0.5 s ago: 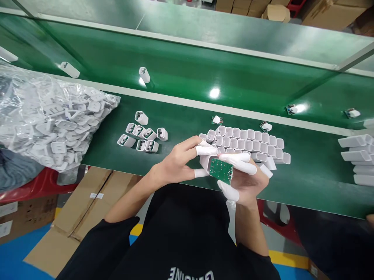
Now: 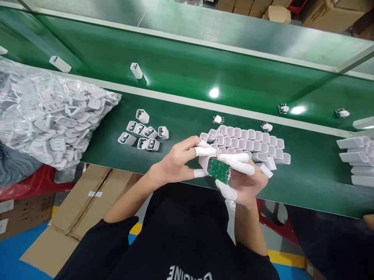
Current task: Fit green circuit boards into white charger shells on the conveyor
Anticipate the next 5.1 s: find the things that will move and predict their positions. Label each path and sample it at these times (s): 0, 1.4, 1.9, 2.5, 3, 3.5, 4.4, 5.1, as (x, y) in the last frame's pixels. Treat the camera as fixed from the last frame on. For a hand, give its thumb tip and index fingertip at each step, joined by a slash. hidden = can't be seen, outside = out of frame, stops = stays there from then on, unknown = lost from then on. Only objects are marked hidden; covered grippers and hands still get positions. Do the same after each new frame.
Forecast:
white charger shell: (205, 162) (197, 158) (197, 154) (194, 154) (208, 149) (215, 149) hidden (191, 15)
green circuit board: (219, 170) (209, 166) (208, 160) hidden hidden hidden hidden hidden
green circuit board: (283, 109) (283, 109) (283, 109) (283, 109) (283, 109) (283, 109) (283, 109) (221, 44)
left hand: (212, 171)/(218, 154) (207, 169)/(211, 154) (210, 171)/(214, 152) (210, 174)/(209, 148) (211, 165)/(198, 150) (210, 154)/(196, 147) (178, 88)/(182, 77) (200, 84)/(196, 81)
right hand: (216, 177)/(230, 162) (207, 172)/(212, 157) (208, 169)/(211, 153) (204, 170)/(210, 153) (207, 150)/(205, 145) (207, 142)/(204, 144) (217, 104)/(212, 98) (229, 82)/(232, 78)

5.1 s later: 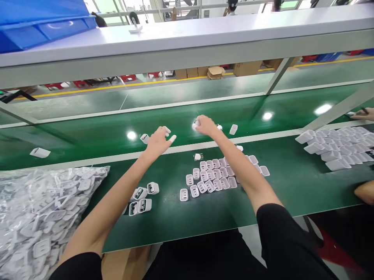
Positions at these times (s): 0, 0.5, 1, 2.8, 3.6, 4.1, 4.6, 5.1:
green circuit board: (167, 133) (199, 153) (192, 139) outside (244, 272) (223, 253) (223, 249) (218, 250)
green circuit board: (219, 128) (211, 131) (210, 153) stops
white charger shell: (234, 129) (234, 129) (234, 129) (214, 269) (228, 276) (200, 270) (203, 260) (199, 258)
left hand: (174, 137)/(170, 136) (193, 162)/(199, 155) (194, 141)/(194, 138) (211, 266)/(202, 225) (218, 255)/(214, 225) (215, 255)/(215, 234) (216, 250)/(218, 230) (213, 249)/(215, 230)
right hand: (195, 127)/(197, 123) (208, 132)/(211, 127) (207, 155)/(208, 151) outside/(226, 243) outside/(240, 249) (220, 269)/(224, 245) (221, 263)/(224, 244) (218, 261)/(218, 244)

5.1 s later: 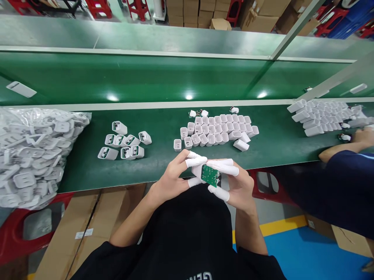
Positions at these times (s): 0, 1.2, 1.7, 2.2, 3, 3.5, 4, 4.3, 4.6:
green circuit board: (210, 176) (201, 169) hidden hidden hidden hidden hidden hidden hidden
white charger shell: (198, 170) (197, 184) (199, 179) (196, 178) (177, 153) (176, 104) hidden hidden hidden
left hand: (205, 178)/(210, 159) (188, 195)/(188, 158) (195, 187)/(192, 162) (196, 185)/(190, 161) (178, 159)/(175, 154) (184, 111)/(170, 106) (173, 94)/(168, 82) (164, 74)/(156, 66) (163, 58)/(162, 63)
right hand: (208, 185)/(213, 167) (192, 204)/(205, 164) (194, 204)/(199, 164) (196, 202)/(200, 161) (177, 157)/(178, 148) (218, 127)/(216, 118) (242, 163)/(238, 161) (208, 117)/(204, 116) (186, 114)/(187, 109)

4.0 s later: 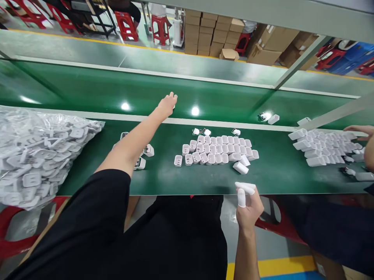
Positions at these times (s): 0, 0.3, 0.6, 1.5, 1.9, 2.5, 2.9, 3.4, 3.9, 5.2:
green circuit board: (263, 117) (263, 117) (263, 117) (263, 117) (229, 111) (230, 100) (200, 103) (193, 98) (247, 86) (207, 123)
white charger shell: (273, 119) (273, 119) (273, 119) (273, 119) (273, 119) (273, 119) (273, 119) (273, 119) hidden (184, 87)
left hand: (181, 113)/(178, 103) (176, 97)/(170, 91) (177, 90)/(175, 93) (189, 94)/(186, 97) (188, 91)/(185, 95) (186, 92)/(185, 95) (208, 115)/(205, 107) (202, 113)/(197, 105) unknown
right hand: (239, 189)/(235, 186) (210, 139)/(206, 137) (190, 132)/(192, 127) (190, 134)/(189, 129) (226, 112)/(231, 108) (229, 103)/(233, 102) (211, 101)/(214, 112) (199, 119)/(199, 112) (239, 93)/(248, 80) (198, 131)/(209, 100)

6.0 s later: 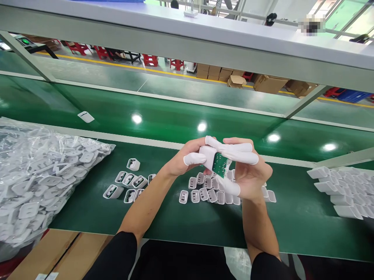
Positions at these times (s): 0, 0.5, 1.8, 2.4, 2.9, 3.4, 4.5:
green circuit board: (220, 165) (221, 146) hidden hidden hidden hidden hidden
white charger shell: (208, 157) hidden hidden (185, 136) (129, 131) stops
white charger shell: (275, 151) (275, 151) (275, 151) (275, 151) (194, 140) (187, 137) (161, 209)
left hand: (212, 160)/(219, 155) (215, 153)/(220, 137) (208, 175)/(198, 162) (184, 135)/(180, 132) (193, 141)/(192, 136) (189, 131)/(181, 133) (168, 173)/(172, 190)
right hand: (210, 174)/(224, 153) (211, 160)/(223, 152) (202, 170)/(203, 164) (263, 137)/(246, 131) (257, 138)/(246, 132) (246, 139)/(240, 135) (162, 204)/(180, 195)

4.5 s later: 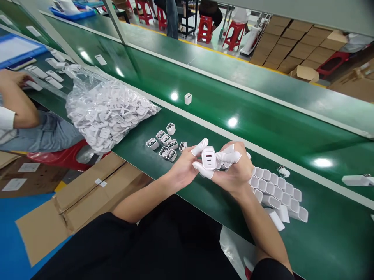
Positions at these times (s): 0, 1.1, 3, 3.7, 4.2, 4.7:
white charger shell: (209, 158) (214, 107) (181, 97) stops
white charger shell: (354, 180) (354, 180) hidden (266, 143) (248, 140) (247, 141)
green circuit board: (368, 179) (368, 179) outside (293, 168) (261, 157) (259, 155)
left hand: (208, 139)/(204, 156) (219, 109)/(210, 107) unknown
right hand: (195, 163)/(215, 161) (280, 157)/(292, 147) outside (291, 179)/(370, 157) (257, 163)/(305, 144) (255, 163)/(301, 143)

